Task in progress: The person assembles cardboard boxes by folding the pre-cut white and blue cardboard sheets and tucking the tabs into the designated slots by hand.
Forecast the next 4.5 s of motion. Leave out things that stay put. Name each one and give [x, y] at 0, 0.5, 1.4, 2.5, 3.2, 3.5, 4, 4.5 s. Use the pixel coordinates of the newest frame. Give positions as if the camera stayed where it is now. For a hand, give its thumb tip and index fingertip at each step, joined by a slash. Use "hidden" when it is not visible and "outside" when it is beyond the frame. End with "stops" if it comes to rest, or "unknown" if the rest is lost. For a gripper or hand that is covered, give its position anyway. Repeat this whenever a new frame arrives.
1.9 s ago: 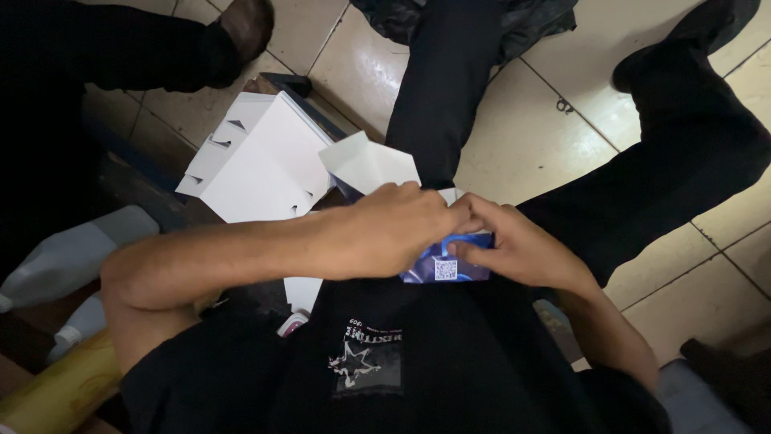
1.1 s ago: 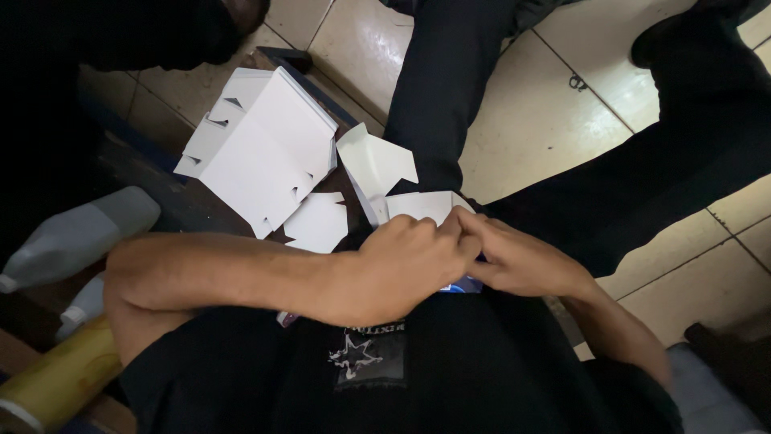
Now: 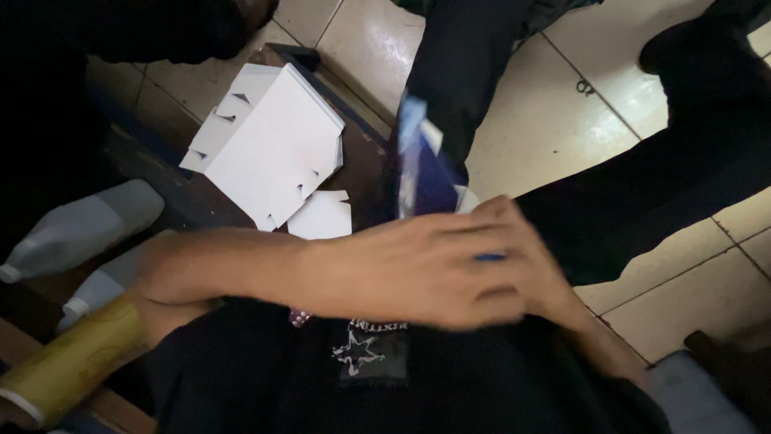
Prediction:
blue Blue Turtle cardboard box: [443, 207] [569, 135] [542, 151] [414, 133] [424, 119] [433, 113] [435, 115] [442, 118]
left hand: [471, 295]/[504, 296] [475, 162]/[502, 118] [459, 117]/[502, 102] [362, 140]/[346, 95] [373, 142]/[353, 107] [370, 139]/[356, 106] [381, 128]/[359, 97] [378, 140]/[361, 98]
right hand: [456, 290]/[465, 229] [507, 177]/[556, 141] [487, 171]/[502, 139] [497, 141]/[492, 115] [501, 137]/[488, 102] [505, 124]/[498, 97] [494, 138]/[504, 104] [484, 154]/[500, 109]

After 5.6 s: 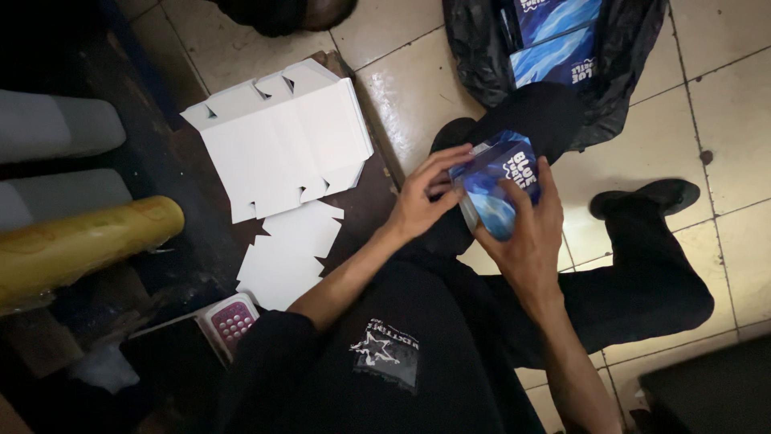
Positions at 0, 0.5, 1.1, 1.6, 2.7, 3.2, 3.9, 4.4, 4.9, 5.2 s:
blue Blue Turtle cardboard box: [496, 183] [504, 174] [520, 159] [523, 158] [529, 145] [483, 9] [551, 18] stops
white and blue pre-cut cardboard sheet: [282, 141] [282, 141] [282, 141] [282, 141] [282, 141] [282, 141] [282, 141] [276, 138] [260, 130] [223, 135]
left hand: [465, 193]/[471, 158] [459, 166]/[471, 141] [486, 219]/[473, 148] [488, 231]/[480, 153] [479, 208]/[483, 143] [451, 28]/outside [370, 118]/[332, 103] [349, 119]/[336, 113] [262, 87]/[251, 67] [140, 83]/[167, 89]
right hand: [476, 225]/[506, 179] [485, 214]/[505, 173] [491, 168]/[538, 135] [493, 166]/[541, 138] [490, 172]/[540, 138] [602, 203]/[603, 188] [576, 226]/[583, 215] [551, 213]/[554, 203] [506, 214]/[511, 197] [410, 231]/[419, 178]

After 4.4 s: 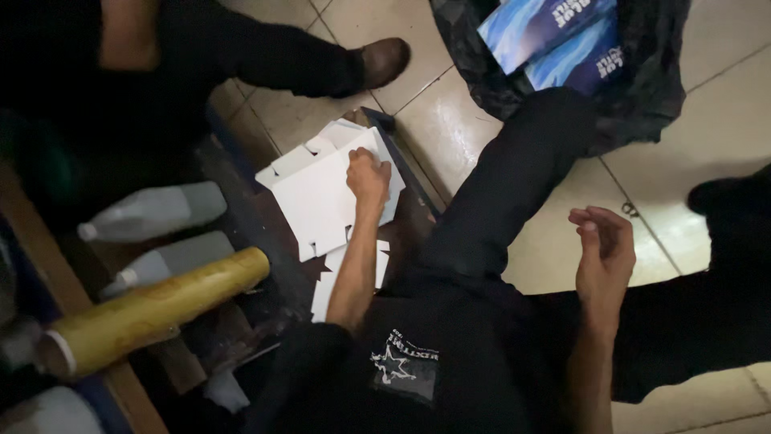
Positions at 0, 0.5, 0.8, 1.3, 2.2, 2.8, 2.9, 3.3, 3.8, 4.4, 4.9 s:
white and blue pre-cut cardboard sheet: [328, 189] [332, 190] [296, 207] [528, 252] [600, 246] [577, 243] [569, 242] [544, 248] [611, 221] [572, 200] [527, 182]
left hand: [385, 162]/[374, 159] [303, 153]/[293, 140] [203, 174]/[221, 174] [307, 110]/[333, 91] [555, 212]/[573, 206] [561, 232]/[569, 215] [571, 234]/[572, 210] [575, 227]/[577, 217] [565, 248]/[555, 201] [525, 234]/[533, 215] [540, 264]/[543, 265]
right hand: [589, 221]/[592, 210] [534, 229]/[537, 210] [436, 257]/[435, 206] [509, 241]/[519, 219] [595, 281]/[577, 246] [596, 301]/[566, 251] [601, 285]/[569, 246] [609, 261]/[571, 235] [604, 290]/[575, 258] [546, 270]/[551, 260] [552, 270]/[564, 272]

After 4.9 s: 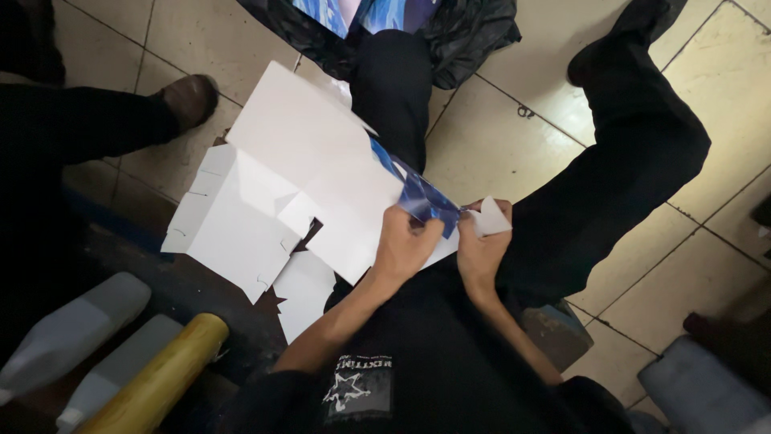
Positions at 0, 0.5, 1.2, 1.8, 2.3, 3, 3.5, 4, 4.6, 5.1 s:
white and blue pre-cut cardboard sheet: [331, 175] [364, 173] [370, 144] [373, 141] [362, 146] [360, 142] [365, 142] [362, 143] [353, 144] [365, 124]
left hand: [440, 217]/[445, 217] [415, 206]/[420, 208] [426, 200]/[429, 211] [436, 211]/[431, 214] [429, 195]/[427, 185] [424, 195]/[413, 202] [419, 200]/[410, 208] [419, 206]/[409, 215] [413, 207]/[409, 218] [423, 221]/[432, 218]
right hand: [464, 212]/[475, 209] [449, 263]/[458, 220] [436, 247]/[444, 213] [445, 243]/[450, 221] [439, 238]/[442, 216] [444, 229]/[444, 220] [422, 242]/[427, 226] [422, 231]/[435, 233] [413, 224]/[429, 224] [416, 238]/[436, 216]

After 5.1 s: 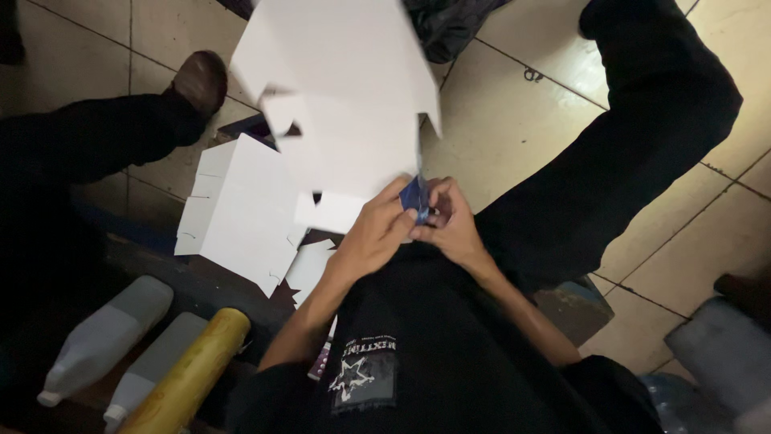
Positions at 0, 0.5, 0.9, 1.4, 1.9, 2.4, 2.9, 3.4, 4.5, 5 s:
white and blue pre-cut cardboard sheet: [346, 111] [442, 88] [408, 84] [425, 80] [418, 105] [418, 82] [402, 92] [425, 83] [444, 88] [461, 92]
left hand: [414, 210]/[424, 205] [406, 248]/[383, 190] [397, 235]/[386, 187] [385, 232]/[378, 190] [377, 219]/[381, 197] [388, 198]/[375, 182] [399, 211]/[388, 188] [401, 228]/[398, 194] [408, 195]/[411, 181] [407, 189]/[405, 187]
right hand: [411, 226]/[431, 201] [399, 229]/[421, 219] [411, 229]/[426, 220] [435, 218]/[452, 202] [475, 146]/[490, 118] [463, 185]/[469, 165] [450, 203]/[446, 183] [454, 161]/[464, 151] [437, 181]/[460, 176] [433, 190]/[457, 192]

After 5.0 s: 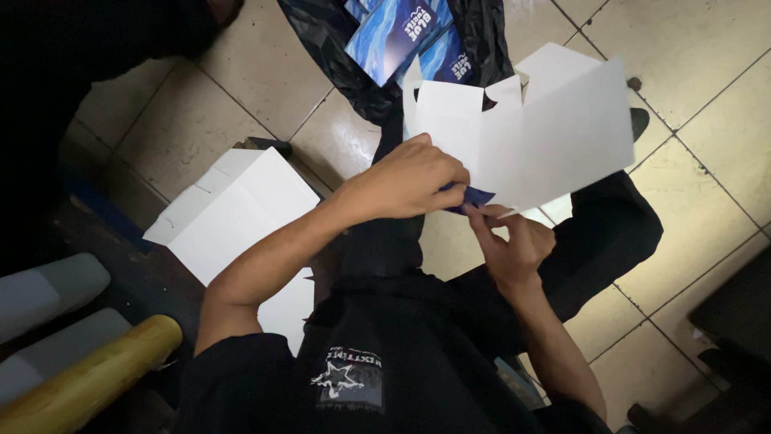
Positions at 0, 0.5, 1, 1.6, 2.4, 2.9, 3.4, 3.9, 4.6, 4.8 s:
white and blue pre-cut cardboard sheet: [518, 135] [514, 140] [521, 144] [510, 139] [432, 125] [386, 128] [459, 124] [463, 203] [492, 241] [490, 250]
left hand: [457, 193]/[450, 195] [465, 198]/[461, 198] [492, 185]/[469, 197] [492, 174]/[479, 168] [445, 211]/[445, 186] [431, 230]/[427, 204] [370, 221]/[362, 194] [471, 248]/[468, 211] [496, 252]/[491, 243] [496, 264]/[493, 254]
right hand: [466, 207]/[487, 213] [474, 208]/[492, 204] [475, 206]/[493, 202] [472, 204]/[478, 181] [467, 195]/[499, 176] [469, 210]/[491, 169] [533, 196]/[508, 141] [495, 251]/[528, 205] [510, 273]/[528, 240] [521, 298]/[528, 266]

